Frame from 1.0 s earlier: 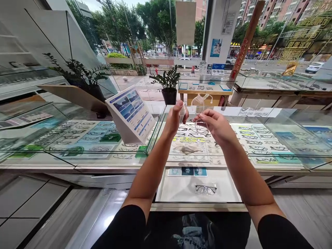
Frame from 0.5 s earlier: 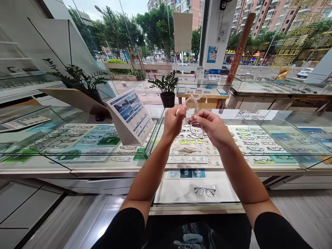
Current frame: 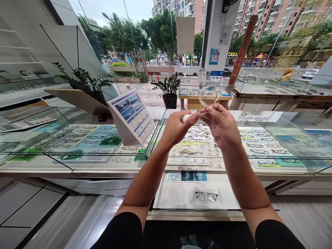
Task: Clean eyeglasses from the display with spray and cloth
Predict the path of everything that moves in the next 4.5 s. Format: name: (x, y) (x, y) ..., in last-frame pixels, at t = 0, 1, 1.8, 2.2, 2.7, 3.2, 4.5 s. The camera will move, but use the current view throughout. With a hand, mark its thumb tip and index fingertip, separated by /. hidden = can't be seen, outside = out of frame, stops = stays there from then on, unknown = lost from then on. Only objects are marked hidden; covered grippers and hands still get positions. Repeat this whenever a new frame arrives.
small white spray bottle: (186, 118) (167, 115) (155, 131) stops
clear-framed eyeglasses: (209, 101) (211, 106) (218, 130) (218, 129) (215, 132) (211, 137) (203, 147)
beige cleaning cloth: (188, 153) (188, 153) (188, 153) (188, 153) (190, 154) (191, 155) (200, 160)
left hand: (199, 113)/(187, 127) (172, 116)/(170, 117) (159, 134)/(150, 127) (185, 138)/(184, 130) (197, 149)/(197, 151) (196, 139)/(195, 142) (204, 149)/(203, 154)
right hand: (208, 107)/(211, 112) (209, 110)/(212, 114) (213, 131)/(215, 133) (214, 131)/(217, 133) (210, 133)/(213, 136) (209, 135)/(210, 137) (202, 141)/(204, 143)

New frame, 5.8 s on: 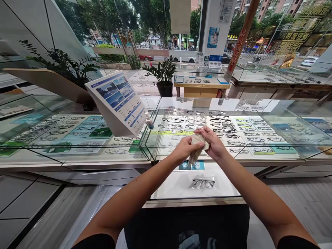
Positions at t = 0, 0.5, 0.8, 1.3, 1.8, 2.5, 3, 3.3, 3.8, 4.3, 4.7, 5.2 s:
clear-framed eyeglasses: (199, 138) (197, 138) (199, 138) (196, 138) (199, 138) (200, 138) (196, 137) (200, 134) (200, 90) (189, 99) (191, 103) (192, 96)
beige cleaning cloth: (197, 148) (195, 148) (195, 149) (192, 147) (195, 146) (196, 144) (193, 148) (196, 141) (178, 99) (181, 111) (184, 107) (187, 105)
left hand: (206, 144)/(202, 144) (205, 139)/(200, 140) (199, 134)/(199, 141) (202, 137)/(199, 136) (200, 139)/(201, 138) (203, 142)/(203, 138) (197, 132)/(199, 134) (200, 135)/(203, 135) (182, 91)/(188, 91) (184, 84)/(178, 90) (183, 81)/(180, 89) (192, 89)/(190, 92)
right hand: (201, 130)/(202, 133) (199, 131)/(201, 134) (200, 131)/(201, 134) (198, 132)/(200, 134) (201, 129)/(202, 133) (202, 129)/(203, 133) (199, 132)/(201, 135) (203, 125)/(204, 128) (220, 84)/(223, 88) (204, 98)/(205, 104) (193, 101)/(195, 105) (196, 101)/(196, 103)

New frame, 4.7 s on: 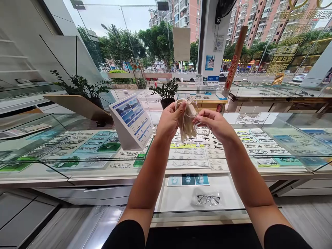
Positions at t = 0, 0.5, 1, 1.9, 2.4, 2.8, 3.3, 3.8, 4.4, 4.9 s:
clear-framed eyeglasses: (193, 118) (194, 112) (197, 116) (199, 118) (205, 112) (201, 112) (196, 115) (199, 102) stops
beige cleaning cloth: (188, 121) (190, 120) (192, 122) (191, 128) (178, 126) (177, 117) (179, 119) (167, 111) stops
left hand: (187, 101)/(184, 107) (194, 108)/(193, 110) (202, 111)/(196, 112) (195, 105)/(191, 115) (182, 100)/(175, 108) (201, 128)/(189, 101) (204, 130)/(194, 105) (190, 110)/(171, 94) (194, 111)/(176, 96) (193, 110)/(177, 96)
right hand: (195, 116)/(197, 120) (197, 117)/(197, 118) (197, 122)/(195, 121) (197, 124)/(195, 124) (210, 115)/(211, 119) (208, 118)/(211, 122) (211, 115)/(209, 123) (207, 114)/(216, 95) (208, 113)/(220, 96) (209, 112)/(218, 97)

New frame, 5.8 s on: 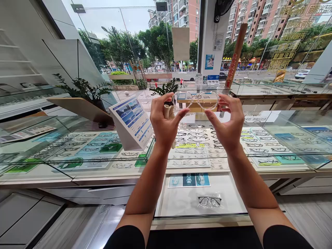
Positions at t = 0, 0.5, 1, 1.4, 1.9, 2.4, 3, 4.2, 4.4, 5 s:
beige cleaning cloth: (169, 112) (167, 113) (168, 114) (168, 114) (170, 114) (170, 114) (173, 114) (174, 124) (175, 128) (174, 123)
left hand: (190, 110)/(175, 95) (187, 108)/(170, 93) (186, 109)/(169, 94) (186, 108)/(171, 94) (189, 111)/(172, 96) (189, 112)/(172, 97) (192, 110)/(179, 96) (194, 111)/(181, 99) (193, 110)/(179, 96) (191, 113)/(177, 95)
right hand: (205, 112)/(216, 95) (208, 111)/(215, 92) (218, 105)/(216, 93) (219, 105)/(216, 94) (222, 103)/(218, 99) (223, 105)/(219, 100) (222, 101)/(219, 101) (217, 100)/(216, 104) (217, 101)/(215, 103) (214, 103)/(212, 106)

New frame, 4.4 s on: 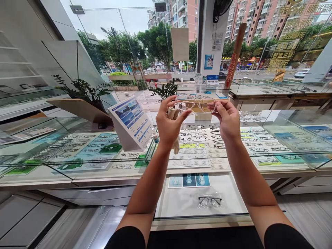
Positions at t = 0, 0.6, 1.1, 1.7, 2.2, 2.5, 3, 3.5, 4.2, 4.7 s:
clear-framed eyeglasses: (196, 106) (196, 108) (193, 116) (199, 111) (194, 110) (194, 108) (196, 107) (195, 112) (198, 121) hidden
beige cleaning cloth: (174, 128) (173, 123) (173, 131) (175, 124) (180, 140) (180, 141) (178, 132) hidden hidden hidden
left hand: (192, 110)/(178, 97) (190, 113)/(176, 95) (194, 124)/(191, 101) (194, 118)/(187, 99) (201, 114)/(197, 117) (202, 115)/(197, 117) (196, 108)/(194, 111) (195, 113)/(194, 113) (196, 123)/(195, 122) (198, 117)/(195, 118)
right hand: (216, 101)/(214, 103) (213, 104)/(212, 106) (198, 120)/(198, 121) (201, 115)/(201, 116) (195, 114)/(195, 115) (196, 115)/(194, 115) (206, 109)/(203, 111) (249, 133)/(249, 136) (250, 138)/(250, 139) (251, 138)/(250, 139)

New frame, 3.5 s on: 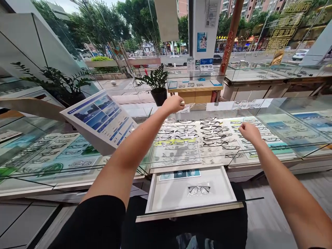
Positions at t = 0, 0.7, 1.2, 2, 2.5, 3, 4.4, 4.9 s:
clear-framed eyeglasses: (183, 107) (187, 116) hidden hidden hidden hidden hidden hidden
left hand: (182, 108)/(182, 108) (185, 118)/(185, 116) (186, 112)/(183, 113) unknown
right hand: (241, 128)/(240, 131) (242, 132)/(241, 133) (242, 132)/(242, 134) (166, 176)/(166, 178) (163, 182)/(164, 182) (171, 159)/(173, 157) (180, 141)/(184, 140) (180, 141)/(184, 142)

